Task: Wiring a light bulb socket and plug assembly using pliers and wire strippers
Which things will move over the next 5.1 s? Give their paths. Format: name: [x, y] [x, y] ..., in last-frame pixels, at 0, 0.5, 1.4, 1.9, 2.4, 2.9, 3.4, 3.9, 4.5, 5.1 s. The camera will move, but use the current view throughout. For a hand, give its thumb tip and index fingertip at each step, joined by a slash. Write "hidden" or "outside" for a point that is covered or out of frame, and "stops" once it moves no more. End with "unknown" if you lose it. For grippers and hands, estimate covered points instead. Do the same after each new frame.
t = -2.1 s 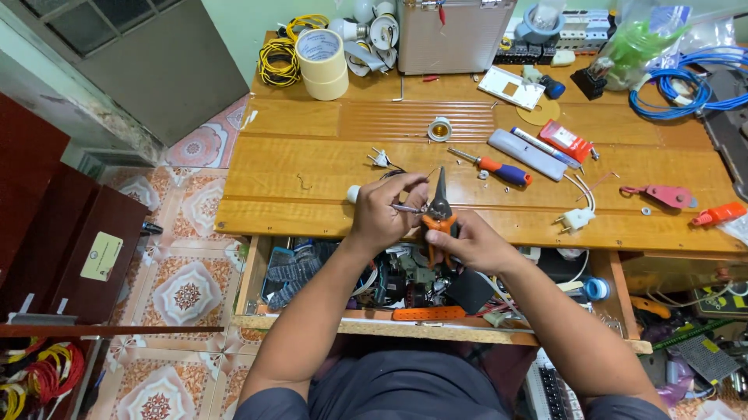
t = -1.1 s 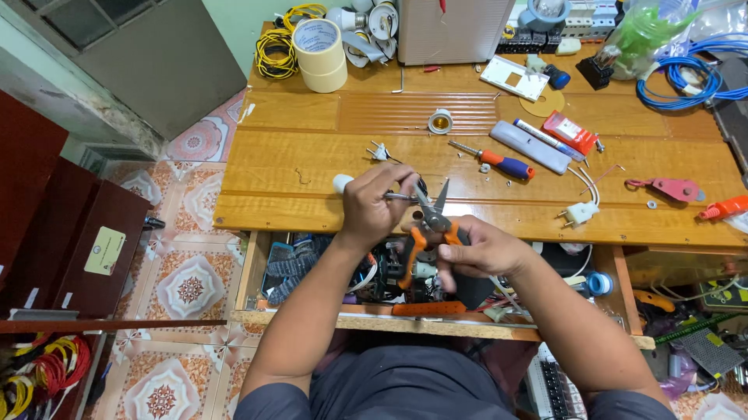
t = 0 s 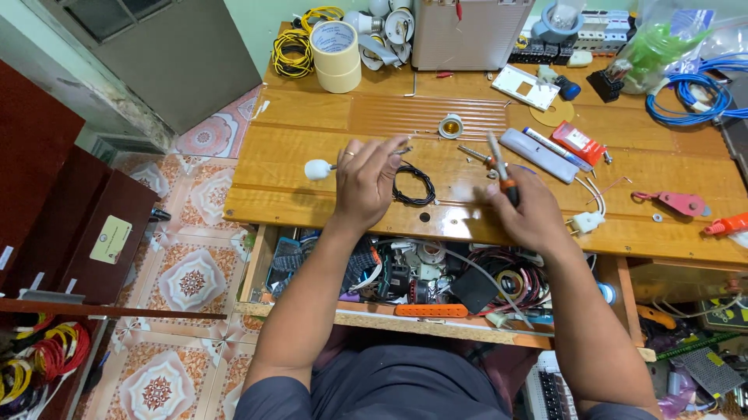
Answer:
orange-handled snips: [505, 178] [480, 192] [485, 189] [485, 189] [485, 189] [485, 189] [485, 189] [479, 194] [487, 177] [470, 196]
white socket cap with metal stem: [339, 166] [379, 197] [380, 190] [371, 187] [374, 189] [374, 195] [374, 192] [356, 182] [350, 173] [360, 160]
thin copper wire strand: hidden hidden hidden [448, 202] [450, 201] [455, 188] [475, 194] [446, 150] [442, 150] [470, 179]
left hand: [397, 156]/[406, 137] [442, 193]/[449, 186] [444, 207]/[438, 210] [430, 179]/[429, 179] [428, 174]/[432, 174] [437, 180]/[439, 177] [436, 192]/[446, 194] [423, 173]/[422, 166] [411, 169]/[407, 164] [425, 185]/[418, 180]
right hand: [482, 192]/[497, 170] [459, 200]/[467, 172] [472, 196]/[474, 196] [449, 215]/[447, 220] [440, 219]/[438, 225] [465, 203]/[463, 210] [499, 195]/[494, 203] [471, 216]/[484, 171] [483, 189]/[496, 162] [463, 208]/[464, 198]

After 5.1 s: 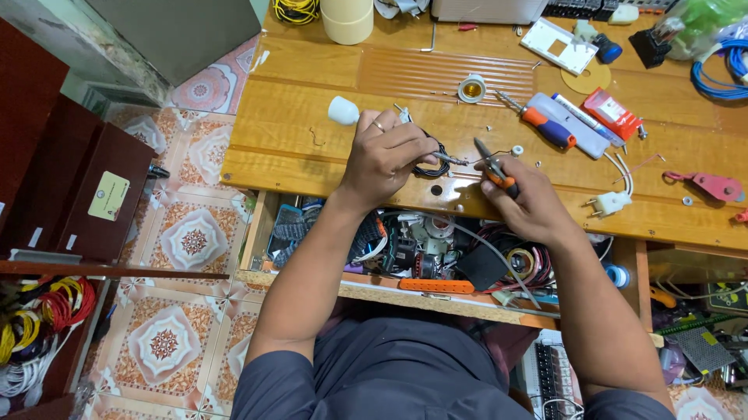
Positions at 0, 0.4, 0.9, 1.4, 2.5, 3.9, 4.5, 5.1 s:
orange-handled snips: [497, 173] [495, 182] [497, 179] [504, 174] [478, 198] [494, 190] [502, 167] [524, 164]
white socket cap with metal stem: [372, 125] [377, 130] [377, 134] [381, 139] [372, 125] [425, 47] [447, 128] [449, 131]
thin copper wire strand: [497, 153] [501, 153] [503, 133] [499, 138] [501, 177] hidden [468, 124] [468, 124]
left hand: [445, 157]/[437, 151] [445, 168]/[442, 157] [442, 163]/[442, 152] [446, 165]/[445, 155] [449, 168]/[431, 171] [464, 116]/[455, 113] [437, 135]/[452, 125] [442, 144]/[461, 139]
right hand: [482, 183]/[483, 171] [479, 190]/[475, 172] [483, 196]/[487, 186] [479, 191]/[470, 148] [473, 224]/[459, 192] [459, 191]/[458, 186] [488, 182]/[507, 151] [495, 175]/[498, 146]

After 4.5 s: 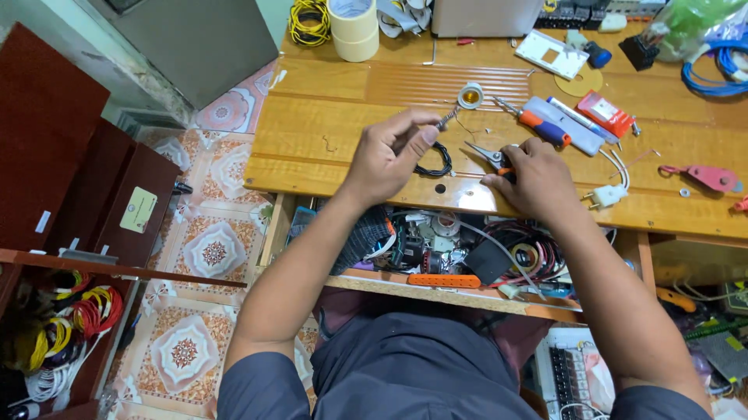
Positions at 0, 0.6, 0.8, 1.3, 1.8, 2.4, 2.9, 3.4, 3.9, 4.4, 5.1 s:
orange-handled snips: [498, 161] [512, 153] [498, 179] [494, 201] [488, 204] [489, 210] [500, 221] [499, 223] [495, 229] [496, 236] [498, 234]
white socket cap with metal stem: [443, 123] [444, 125] [451, 140] [464, 171] [466, 183] [468, 188] [463, 185] [474, 209] [471, 222] [474, 228] [475, 228]
left hand: [434, 130]/[447, 120] [439, 136]/[455, 132] [448, 151]/[463, 146] [461, 185]/[471, 183] [462, 192]/[472, 194] [462, 195]/[477, 197] [457, 195]/[471, 202] [471, 208]/[479, 211] [468, 225]/[473, 223] [475, 230]/[480, 225] [470, 231]/[479, 230]
right hand: [489, 179]/[505, 151] [492, 169]/[494, 143] [480, 197]/[474, 182] [491, 218]/[481, 172] [484, 215]/[478, 176] [488, 218]/[482, 188] [492, 232]/[480, 203] [507, 231]/[501, 184] [505, 232]/[494, 190] [508, 239]/[496, 206] [517, 244]/[503, 210]

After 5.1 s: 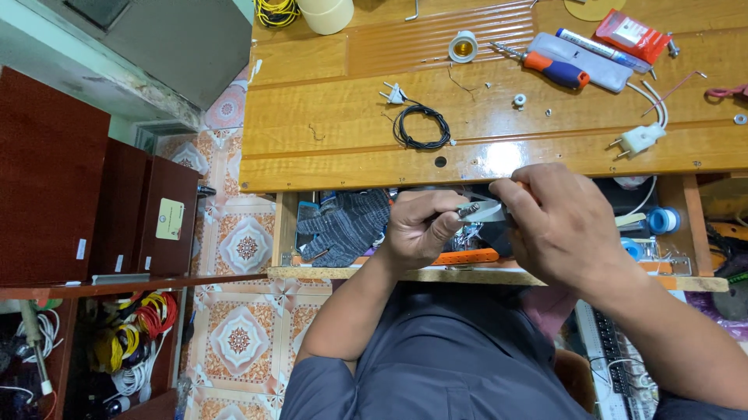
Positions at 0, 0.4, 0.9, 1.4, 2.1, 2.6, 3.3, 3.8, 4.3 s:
orange-handled snips: [498, 210] [503, 217] [501, 219] [528, 148] [592, 193] [527, 225] [519, 230] [518, 235] [516, 236]
white socket cap with metal stem: [465, 211] [467, 222] [469, 224] [467, 190] [524, 185] [408, 240] [393, 246] stops
left hand: [458, 217]/[472, 211] [459, 226]/[471, 223] [462, 227]/[476, 221] [450, 192]/[459, 188] [519, 190]/[530, 183] [510, 219]/[520, 206] [496, 226]/[512, 212] [487, 234]/[511, 213] [480, 232]/[509, 211]
right hand: [522, 218]/[499, 183] [529, 209]/[508, 192] [542, 206]/[515, 198] [549, 158]/[545, 139] [573, 205]/[562, 171] [513, 246]/[507, 226] [504, 246]/[497, 228] [501, 254]/[502, 233] [498, 250]/[496, 224]

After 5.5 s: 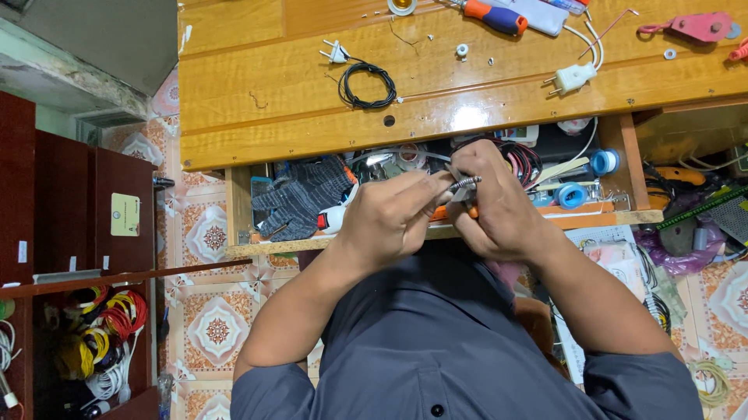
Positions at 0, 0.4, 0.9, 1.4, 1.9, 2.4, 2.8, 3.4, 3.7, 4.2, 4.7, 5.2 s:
white socket cap with metal stem: [341, 217] [349, 219] [460, 203] [347, 211] [350, 205] [351, 211] [348, 207] [355, 213] [356, 215] [355, 216] [452, 185] [451, 188]
left hand: [439, 190]/[451, 192] [451, 206]/[455, 212] [451, 197]/[465, 211] [445, 189]/[453, 201] [449, 189]/[453, 193] [447, 182]/[450, 175] [444, 190]/[449, 184] [452, 200]/[456, 199] [450, 197]/[457, 200] [442, 184]/[444, 202] [436, 180]/[446, 198] [436, 181]/[451, 200]
right hand: [452, 196]/[449, 174] [469, 205]/[463, 184] [476, 200]/[462, 176] [471, 214]/[452, 182] [470, 237]/[455, 211] [457, 221]/[453, 189] [463, 213]/[452, 184] [471, 207]/[460, 184] [468, 206]/[459, 184] [463, 229]/[454, 202] [455, 222]/[450, 197] [455, 220]/[445, 192]

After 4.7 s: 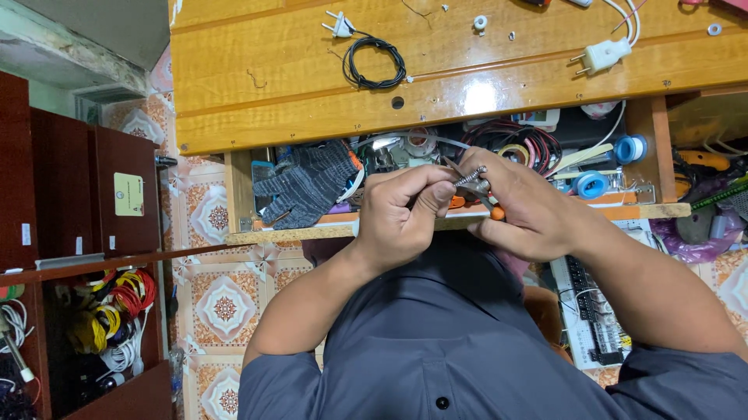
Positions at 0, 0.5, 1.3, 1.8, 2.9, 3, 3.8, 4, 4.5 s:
orange-handled snips: [483, 194] [480, 194] [473, 198] [472, 199] [528, 159] [512, 149] [487, 131] [480, 131] [469, 132]
white socket cap with metal stem: [465, 180] [464, 181] [347, 186] [351, 186] [428, 169] [434, 172] [432, 183] [434, 189] [434, 192]
left hand: [447, 174]/[457, 193] [447, 174]/[463, 194] [435, 180]/[454, 179] [437, 179]/[449, 174] [415, 173]/[435, 163] [416, 172]/[435, 162] [419, 182]/[434, 175] [422, 183]/[436, 181] [428, 185]/[436, 196]
right hand: [466, 217]/[461, 189] [466, 215]/[456, 184] [463, 223]/[450, 193] [463, 232]/[454, 205] [470, 177]/[476, 144] [462, 171]/[468, 138] [443, 161]/[441, 146] [440, 162]/[437, 152] [440, 168]/[432, 153]

